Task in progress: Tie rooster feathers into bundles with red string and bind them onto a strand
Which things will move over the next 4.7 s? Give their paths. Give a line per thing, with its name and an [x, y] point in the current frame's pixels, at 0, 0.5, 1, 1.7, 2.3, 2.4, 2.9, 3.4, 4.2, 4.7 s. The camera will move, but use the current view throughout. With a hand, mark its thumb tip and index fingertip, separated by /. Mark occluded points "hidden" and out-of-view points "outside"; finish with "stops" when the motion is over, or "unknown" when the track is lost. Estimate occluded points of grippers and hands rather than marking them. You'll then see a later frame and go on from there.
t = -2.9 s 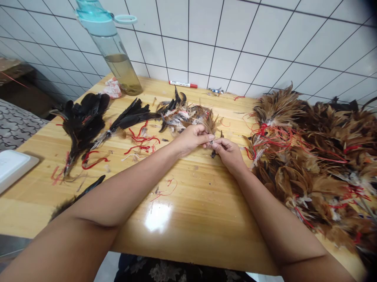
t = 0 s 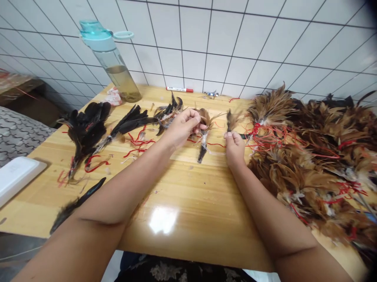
small brown and black feather bundle: [232, 123] [214, 132] [197, 141] [221, 126] [218, 126] [216, 127] [213, 130] [214, 129] [220, 127] [222, 127]
tuft of brown feathers: [204, 119] [314, 142] hidden hidden hidden hidden hidden hidden hidden hidden
short black feather with pale end: [203, 150] [203, 150] [203, 150] [203, 150] [203, 150] [203, 150] [203, 150] [203, 150] [203, 150] [196, 154]
long red string: [216, 144] hidden hidden [212, 145] [200, 134] [202, 132] [229, 143] [231, 144] [208, 141] [208, 141]
left hand: [203, 118]/[198, 120] [306, 136]/[296, 146] [264, 156]/[269, 154] [196, 138]/[194, 140] [197, 133]/[197, 133] [199, 132]/[198, 133] [207, 137]/[205, 138] [207, 137]/[206, 138] [200, 136]/[203, 133] [197, 163]/[190, 158]

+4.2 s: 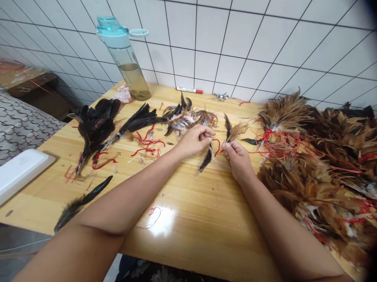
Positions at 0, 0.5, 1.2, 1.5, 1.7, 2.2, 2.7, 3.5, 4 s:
small brown and black feather bundle: [232, 132] [235, 132] [224, 134] [223, 134] stops
short black feather with pale end: [206, 160] [207, 158] [219, 131] [220, 131] [221, 131] hidden hidden hidden hidden
long red string: [219, 145] [218, 146] [240, 146] stops
small light brown feather: hidden hidden hidden hidden hidden hidden [181, 142] [206, 141] hidden
left hand: [210, 140]/[213, 136] [206, 168]/[198, 162] [221, 142]/[212, 143] [219, 143]/[212, 143] [220, 144]/[212, 144] [196, 121]/[193, 121] [171, 138]/[179, 137] [217, 136]/[208, 136] [216, 146]/[212, 144]
right hand: [224, 142]/[224, 148] [226, 141]/[224, 147] [221, 145]/[221, 153] [219, 147]/[221, 155] [217, 149]/[217, 154] [219, 148]/[218, 154] [218, 148]/[218, 154] [218, 147]/[217, 153] [215, 150]/[215, 154]

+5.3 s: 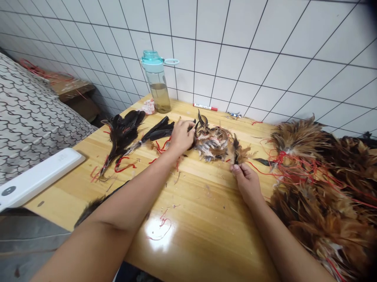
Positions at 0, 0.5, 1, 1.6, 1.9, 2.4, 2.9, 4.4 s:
slender dark feather: hidden [187, 127] [187, 127] [188, 126] hidden hidden hidden [242, 145]
left hand: [193, 129]/[195, 127] [180, 118]/[176, 120] [183, 116]/[183, 118] [187, 121]/[186, 123] [207, 133]/[208, 135] [228, 157]/[225, 157] [230, 160]/[226, 158] [234, 165]/[229, 165]

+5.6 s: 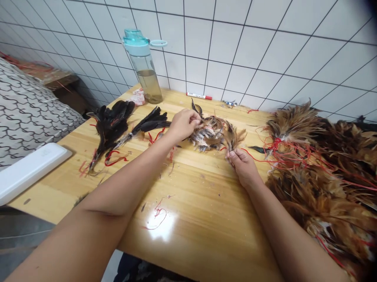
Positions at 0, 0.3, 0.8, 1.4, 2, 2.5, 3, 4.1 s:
small brown and black feather bundle: [234, 139] [234, 138] [236, 138] [235, 140] [242, 137] [247, 136] [245, 137] [242, 137]
long red string: [249, 153] [248, 152] [250, 155] [248, 153] [259, 160] [265, 161] [263, 162] [259, 161]
left hand: [199, 123]/[201, 122] [194, 129]/[195, 131] [223, 134]/[214, 133] [229, 150]/[224, 149] [216, 137]/[219, 133] [224, 156]/[227, 157] [225, 157]/[225, 159] [188, 133]/[183, 133]
right hand: [227, 151]/[228, 158] [227, 151]/[228, 158] [229, 149]/[228, 156] [226, 152]/[231, 160] [234, 146]/[233, 155] [239, 145]/[237, 152] [237, 146]/[235, 154] [235, 147]/[233, 156]

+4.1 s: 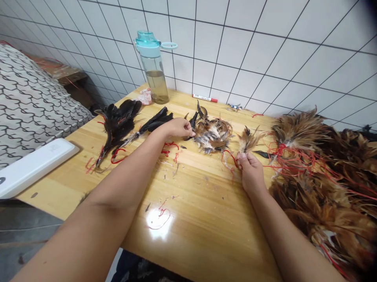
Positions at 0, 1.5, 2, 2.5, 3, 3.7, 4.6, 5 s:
small brown and black feather bundle: [248, 141] [235, 146] [240, 143] [245, 142] [245, 142] [247, 143] [237, 144] [236, 144]
long red string: [265, 166] [250, 156] [255, 157] [263, 165] [263, 165] [266, 166] [252, 158] [251, 158]
small curved black feather: [188, 137] hidden [237, 143] [241, 142] [240, 142] [244, 142] hidden hidden
left hand: [194, 135]/[188, 135] [227, 153]/[223, 154] [227, 136]/[233, 134] [207, 145]/[210, 146] [220, 143]/[220, 140] [211, 155]/[213, 156] [223, 153]/[223, 156] [225, 153]/[224, 152]
right hand: [240, 151]/[237, 159] [226, 157]/[230, 166] [232, 154]/[231, 161] [236, 152]/[239, 162] [237, 152]/[237, 161] [241, 152]/[239, 160] [233, 157]/[237, 166] [229, 158]/[232, 165]

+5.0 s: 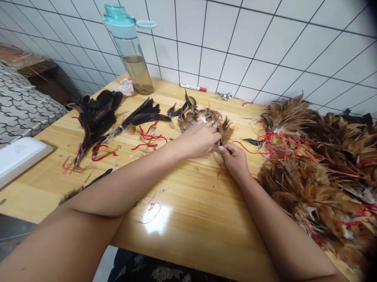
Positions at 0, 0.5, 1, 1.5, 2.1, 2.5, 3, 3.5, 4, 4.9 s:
small brown and black feather bundle: [225, 132] [228, 131] [234, 130] [232, 130] [231, 131] [225, 132] [226, 133] [235, 130] stops
long red string: [240, 145] [243, 146] [252, 152] [251, 152] [250, 152] [241, 145] [240, 145] [253, 153] stops
left hand: [214, 142]/[214, 142] [213, 126]/[218, 123] [207, 138]/[213, 139] [214, 134]/[214, 134] [215, 139]/[217, 140] [215, 141]/[216, 145] [217, 145]/[220, 147] [200, 140]/[200, 142] [202, 141]/[203, 144] [212, 131]/[213, 131]
right hand: [219, 147]/[222, 154] [222, 144]/[223, 151] [226, 140]/[226, 147] [224, 142]/[226, 150] [225, 144]/[224, 150] [220, 147]/[219, 152] [216, 149]/[219, 155] [225, 140]/[225, 148] stops

